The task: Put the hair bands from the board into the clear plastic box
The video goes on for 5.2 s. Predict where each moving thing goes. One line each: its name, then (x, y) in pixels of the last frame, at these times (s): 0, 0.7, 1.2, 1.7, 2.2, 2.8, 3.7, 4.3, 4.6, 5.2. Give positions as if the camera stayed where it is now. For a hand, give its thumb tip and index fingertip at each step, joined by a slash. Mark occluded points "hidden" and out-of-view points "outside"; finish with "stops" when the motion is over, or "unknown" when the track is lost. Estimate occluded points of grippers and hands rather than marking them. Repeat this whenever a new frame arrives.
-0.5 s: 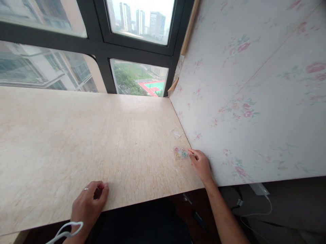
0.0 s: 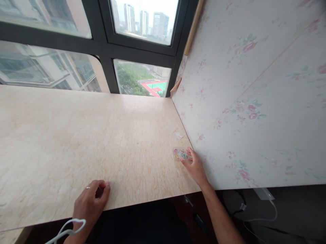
clear plastic box: (181, 155) (171, 156) stops
clear plastic lid with label: (179, 135) (179, 135) (178, 131) (168, 141) (160, 152) (171, 154) stops
bunch of colorful hair bands: (181, 155) (171, 157) stops
left hand: (108, 184)/(104, 189) (108, 184)/(104, 188) (107, 183)/(104, 189) (127, 174)/(124, 173) (156, 163)/(148, 141) (173, 164)/(167, 146) (171, 163)/(168, 149) (169, 163)/(166, 149) (169, 163)/(166, 148) (147, 171)/(146, 161)
right hand: (182, 158)/(187, 147) (180, 145)/(181, 135) (172, 135)/(178, 125) (174, 133)/(158, 140) (171, 143)/(155, 144) (174, 160)/(174, 144) (174, 160)/(173, 146) (175, 160)/(172, 147) (174, 161)/(172, 147) (165, 171)/(162, 166)

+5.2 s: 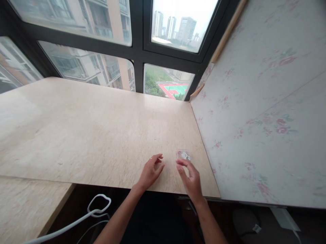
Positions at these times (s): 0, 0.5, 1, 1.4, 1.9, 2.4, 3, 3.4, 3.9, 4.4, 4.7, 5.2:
clear plastic box: (184, 157) (184, 157) (184, 157) (184, 157) (184, 157) (184, 157) (184, 157) (184, 157) (184, 157) (176, 153) (155, 156) (136, 156)
clear plastic lid with label: (184, 155) (184, 155) (184, 155) (184, 155) (184, 155) (184, 155) (184, 155) (184, 155) (184, 155) (176, 152) (156, 154) (141, 153)
bunch of colorful hair bands: (184, 157) (184, 157) (184, 157) (184, 157) (184, 157) (184, 157) (184, 157) (184, 157) (184, 157) (176, 154) (154, 157) (134, 157)
left hand: (162, 164)/(162, 156) (150, 165)/(146, 170) (149, 168)/(144, 173) (150, 165)/(144, 174) (150, 165)/(144, 174) (151, 165)/(144, 173) (151, 165)/(145, 173) (151, 166)/(145, 173) (150, 166)/(145, 173) (152, 166)/(149, 169) (151, 164)/(146, 148) (138, 161)/(136, 146)
right hand: (180, 166)/(177, 162) (149, 161)/(151, 173) (149, 163)/(150, 175) (150, 163)/(150, 175) (150, 163)/(152, 175) (150, 163)/(153, 175) (150, 163)/(154, 174) (171, 162)/(171, 171) (182, 163)/(183, 143) (173, 161)/(176, 140) (154, 166)/(156, 140) (141, 162)/(136, 154)

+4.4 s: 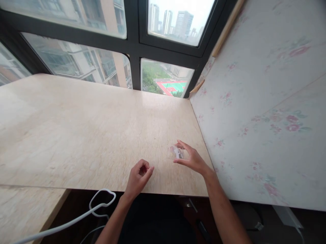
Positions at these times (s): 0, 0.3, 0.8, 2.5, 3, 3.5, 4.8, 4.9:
clear plastic box: (177, 153) (156, 157) (135, 159) (76, 133) (78, 125) (129, 139) (191, 156) (190, 156)
clear plastic lid with label: (178, 152) (157, 155) (141, 155) hidden hidden (190, 159) (196, 137) (196, 137)
bunch of colorful hair bands: (177, 154) (156, 158) (136, 160) (86, 139) (88, 135) stops
left hand: (152, 168)/(149, 170) (151, 166)/(146, 149) (138, 163)/(135, 147) (85, 129)/(74, 130) (85, 122)/(75, 121) (136, 142)/(125, 128) (187, 163)/(186, 147) (187, 163)/(186, 147)
right hand: (175, 161)/(177, 140) (155, 168)/(156, 140) (141, 165)/(135, 156) unknown

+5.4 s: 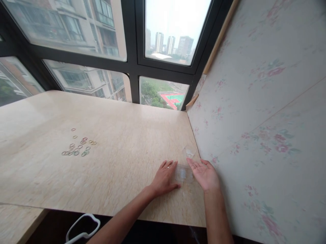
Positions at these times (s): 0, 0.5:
left hand: (179, 187)/(178, 162) (154, 188)/(155, 168)
right hand: (199, 161)/(195, 157) (185, 189)/(182, 182)

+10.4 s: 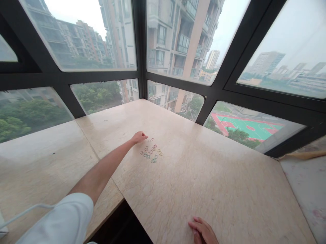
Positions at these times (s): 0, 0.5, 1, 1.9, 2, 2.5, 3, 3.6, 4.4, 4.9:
bunch of colorful hair bands: (151, 152) (151, 152) (151, 152) (151, 152) (151, 152) (158, 157) (160, 158) (159, 157) (150, 155) (153, 157)
left hand: (146, 137)/(144, 138) (143, 133)/(140, 134) (147, 136)/(140, 133) (141, 139)/(139, 139) (149, 144)/(146, 139) (163, 160)/(163, 151) (166, 157)/(164, 155) (166, 155)/(162, 157) (141, 143)/(140, 142) (153, 163)/(152, 156)

